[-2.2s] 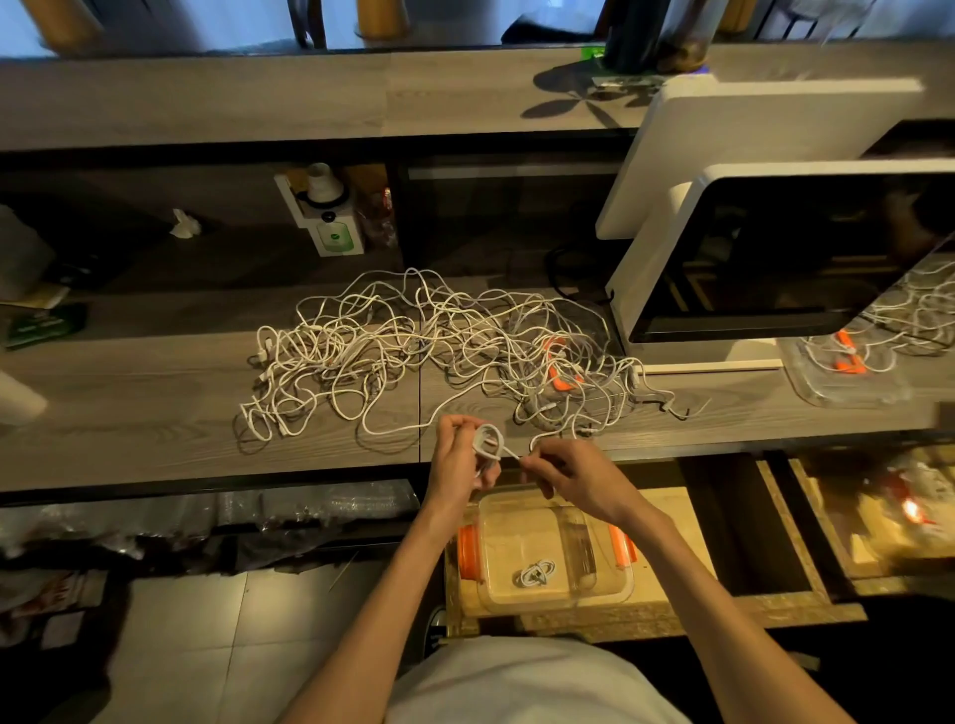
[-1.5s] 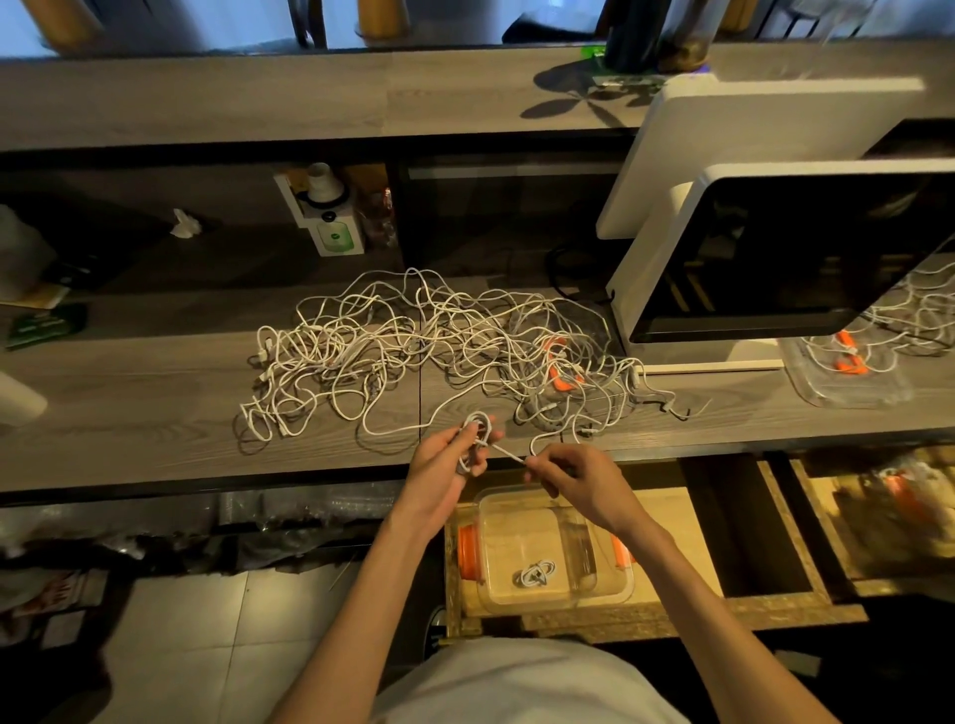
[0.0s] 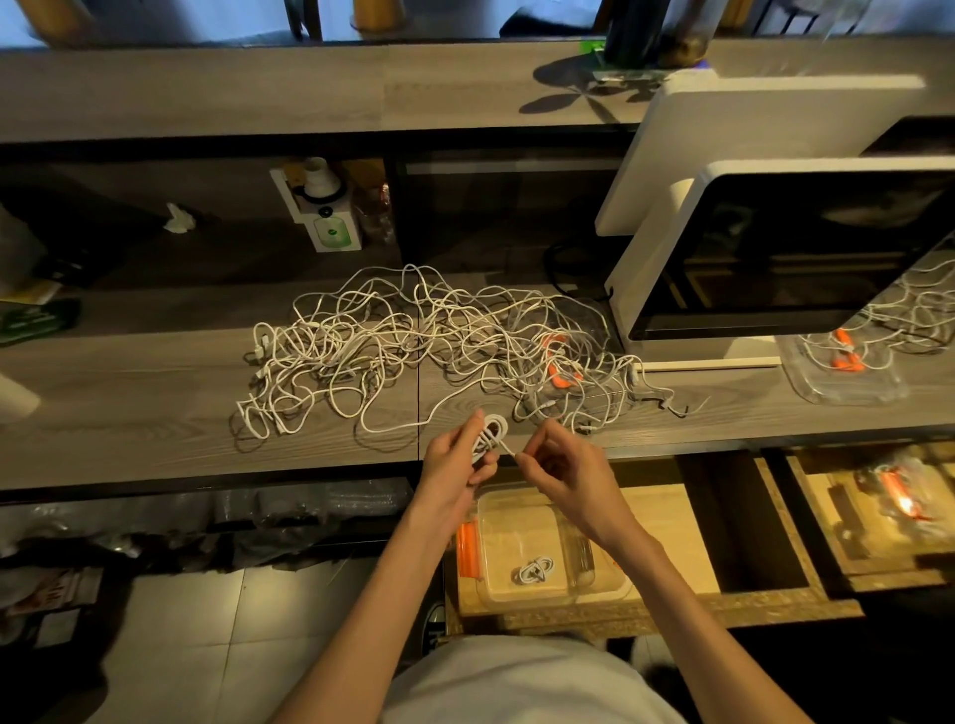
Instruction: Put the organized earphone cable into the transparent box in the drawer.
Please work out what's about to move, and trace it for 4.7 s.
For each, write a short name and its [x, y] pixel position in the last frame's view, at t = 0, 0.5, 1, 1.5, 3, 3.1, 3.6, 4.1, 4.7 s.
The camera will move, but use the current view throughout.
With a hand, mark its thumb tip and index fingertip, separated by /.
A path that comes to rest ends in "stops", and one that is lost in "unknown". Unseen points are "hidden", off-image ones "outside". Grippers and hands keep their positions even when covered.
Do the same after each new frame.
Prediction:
coiled white earphone cable: [491, 434] [500, 438] [499, 447] [499, 456] [508, 493] [516, 501] [509, 534] [529, 562] [518, 559]
left hand: [488, 415]/[497, 431] [491, 416]/[505, 430] [491, 423]/[502, 442] [489, 427]/[508, 448] [496, 459]/[511, 487] [499, 465]/[514, 494] [502, 497]/[497, 517] [526, 556]/[532, 563] [510, 572]/[511, 569]
right hand: [517, 457]/[529, 462] [521, 432]/[530, 418] [518, 457]/[509, 446] [518, 456]/[508, 442] [506, 497]/[507, 509] [500, 513]/[504, 515] [517, 544]/[512, 535] [525, 571]/[527, 562] [538, 577]/[532, 564]

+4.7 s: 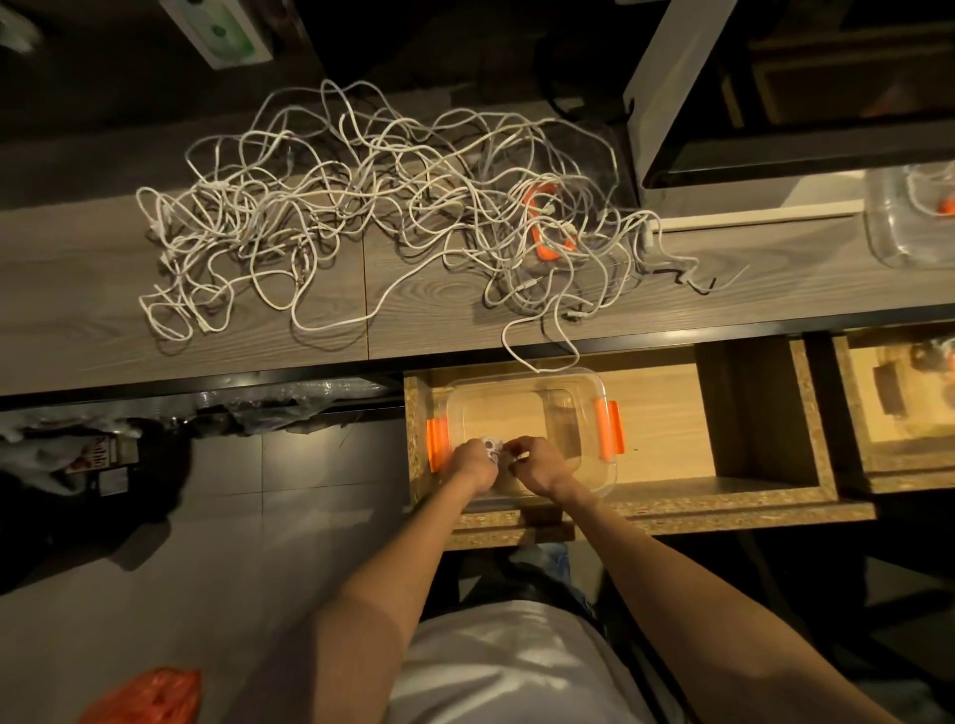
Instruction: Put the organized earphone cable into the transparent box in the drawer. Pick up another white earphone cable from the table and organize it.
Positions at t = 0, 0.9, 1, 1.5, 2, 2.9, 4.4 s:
coiled white earphone cable: [494, 452] [470, 467] stops
long white earphone cable: hidden [343, 279] [343, 279] [357, 283] [273, 26] outside outside
left hand: [484, 465]/[487, 460] [329, 337]/[309, 281] [316, 329]/[295, 278] [322, 296]/[321, 295] outside outside/[188, 43] outside
right hand: [516, 468]/[512, 452] [398, 335]/[385, 286] [388, 335]/[375, 278] [395, 334]/[401, 292] [401, 114]/[416, 139] outside outside

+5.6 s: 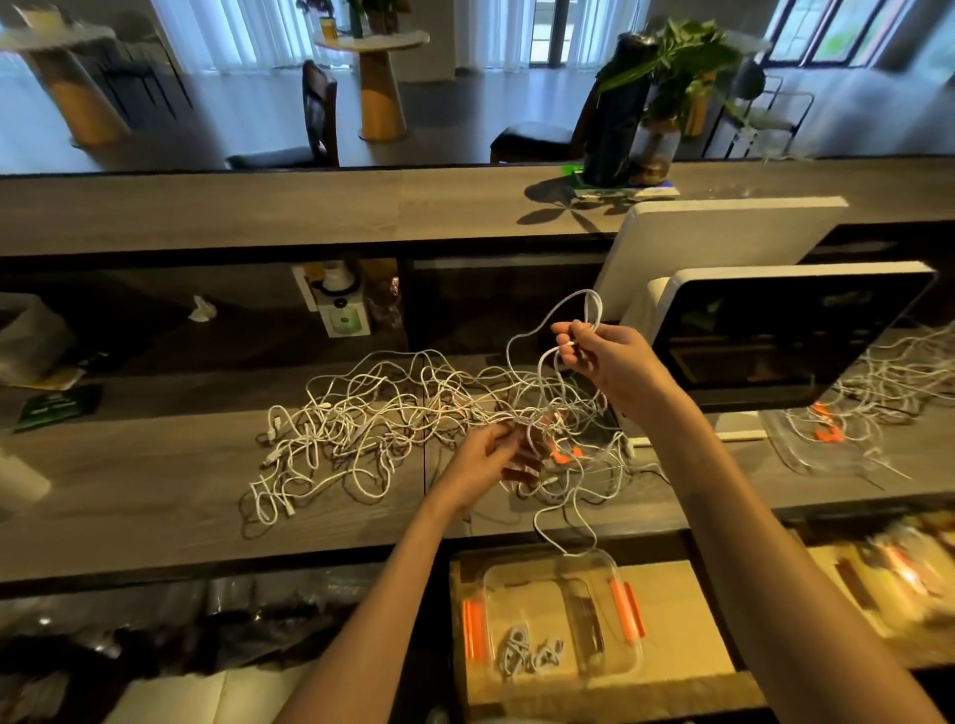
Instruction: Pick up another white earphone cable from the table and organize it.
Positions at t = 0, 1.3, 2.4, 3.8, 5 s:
long white earphone cable: [552, 358] [567, 495] [543, 514] [596, 512] [527, 509]
left hand: [520, 442]/[532, 439] [477, 496]/[477, 514] [423, 465]/[436, 462] [590, 523]/[582, 523] [506, 460]/[523, 465]
right hand: [575, 326]/[552, 333] [636, 430]/[617, 430] [656, 557]/[657, 570] [628, 504]/[606, 518] [534, 552]/[522, 531]

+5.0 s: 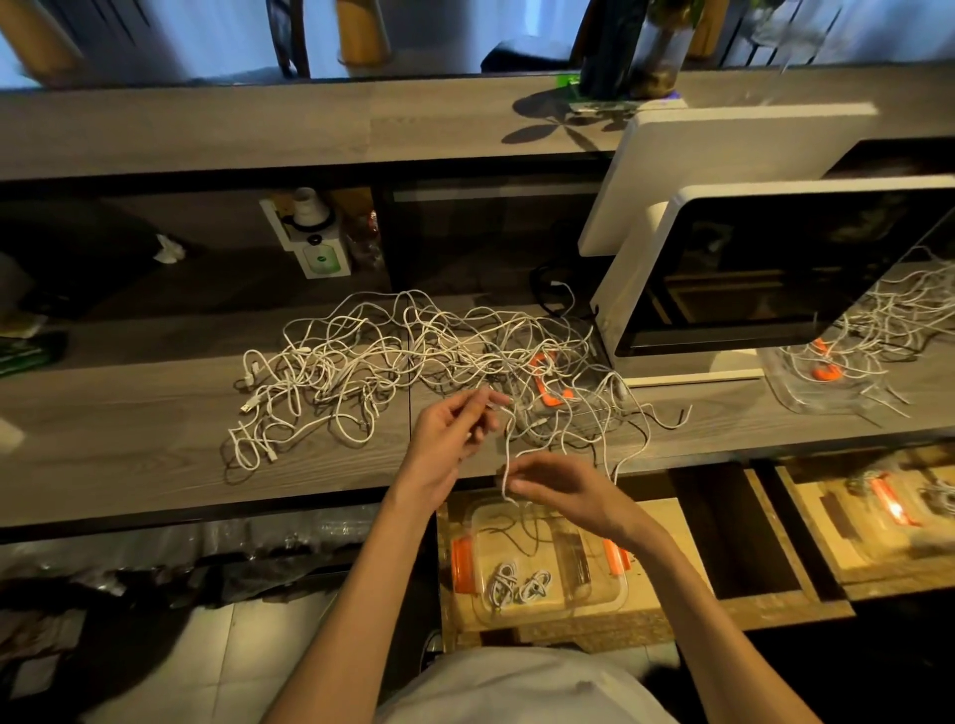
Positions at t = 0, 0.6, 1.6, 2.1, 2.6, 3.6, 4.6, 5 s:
long white earphone cable: [509, 448] [494, 444] [517, 424] [488, 410] [495, 458] [544, 376] [464, 350] [475, 410]
left hand: [486, 398]/[505, 403] [445, 398]/[478, 398] [497, 412]/[518, 446] [443, 383]/[477, 381] [456, 382]/[486, 396] [554, 373]/[573, 413] [414, 321]/[456, 313] [442, 341]/[481, 360]
right hand: [516, 490]/[505, 471] [539, 478]/[532, 468] [544, 424]/[541, 416] [567, 460]/[563, 452] [519, 518]/[509, 510] [564, 355]/[561, 360] [579, 403]/[569, 398] [529, 482]/[520, 484]

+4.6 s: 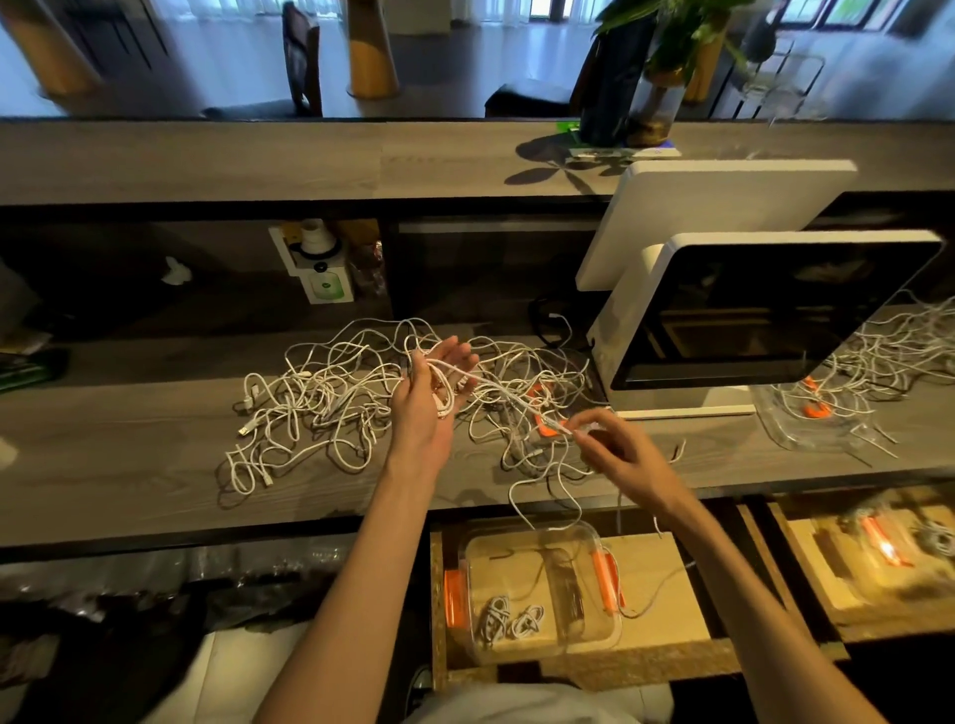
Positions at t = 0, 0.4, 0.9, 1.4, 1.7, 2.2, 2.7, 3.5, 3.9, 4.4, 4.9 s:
long white earphone cable: [466, 384] [475, 444] [532, 457] [538, 443] [512, 424] [479, 439] [496, 463] [530, 458] [503, 425] [465, 438] [497, 456]
left hand: [418, 354]/[459, 347] [444, 374]/[481, 393] [530, 423]/[558, 464] [525, 434]/[545, 471] [482, 405]/[513, 419] [451, 400]/[487, 409] [492, 404]/[515, 431] [547, 437]/[567, 478] [498, 405]/[528, 420] [436, 400]/[468, 400] [493, 409]/[515, 428]
right hand: [576, 438]/[566, 433] [527, 518]/[517, 519] [556, 440]/[541, 441] [606, 422]/[603, 433] [606, 442]/[602, 460] [554, 502]/[550, 511] [519, 534]/[511, 533] [572, 418]/[563, 434] [589, 415]/[586, 447] [581, 492]/[568, 474] [545, 538]/[532, 527]

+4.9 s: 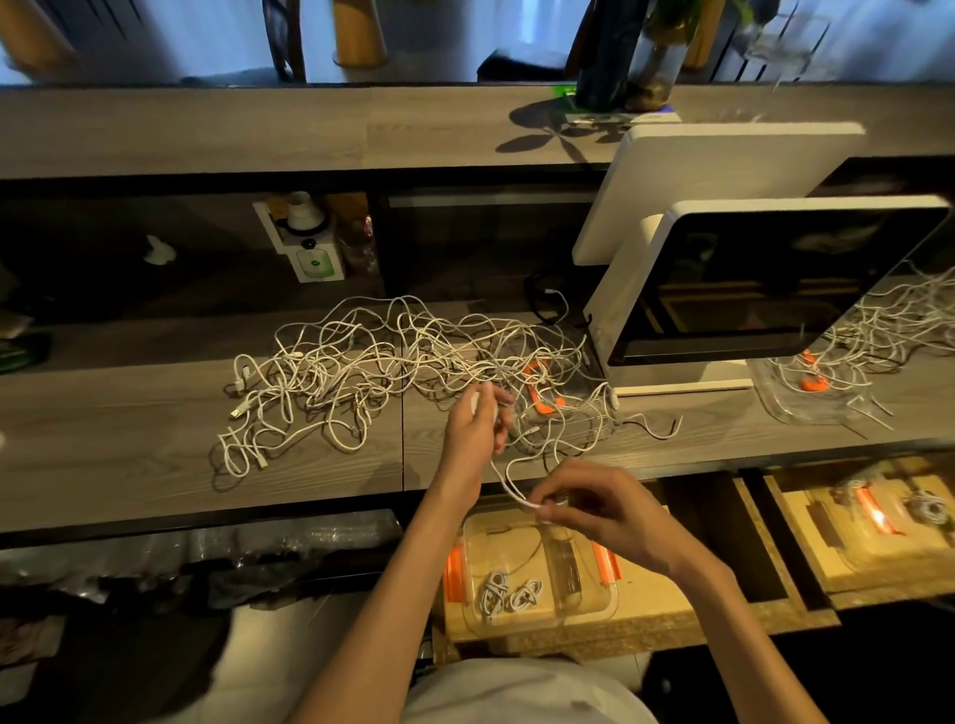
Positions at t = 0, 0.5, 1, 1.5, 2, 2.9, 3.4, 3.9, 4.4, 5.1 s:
long white earphone cable: [492, 433] [544, 461] [488, 408] [460, 421] [505, 447] [454, 419] [435, 434] [509, 449] [495, 453] [482, 458]
left hand: [489, 385]/[511, 405] [558, 424]/[582, 467] [474, 378]/[506, 399] [431, 380]/[467, 376] [498, 403]/[521, 434] [436, 385]/[471, 391] [404, 386]/[441, 396] [508, 407]/[537, 446] [493, 412]/[535, 448] [474, 441]/[492, 428]
right hand: [543, 513]/[529, 503] [564, 438]/[557, 429] [623, 428]/[614, 448] [557, 505]/[548, 505] [539, 447]/[526, 442] [568, 443]/[554, 453] [531, 518]/[522, 528] [534, 415]/[522, 424] [537, 432]/[533, 448] [540, 468]/[535, 487]

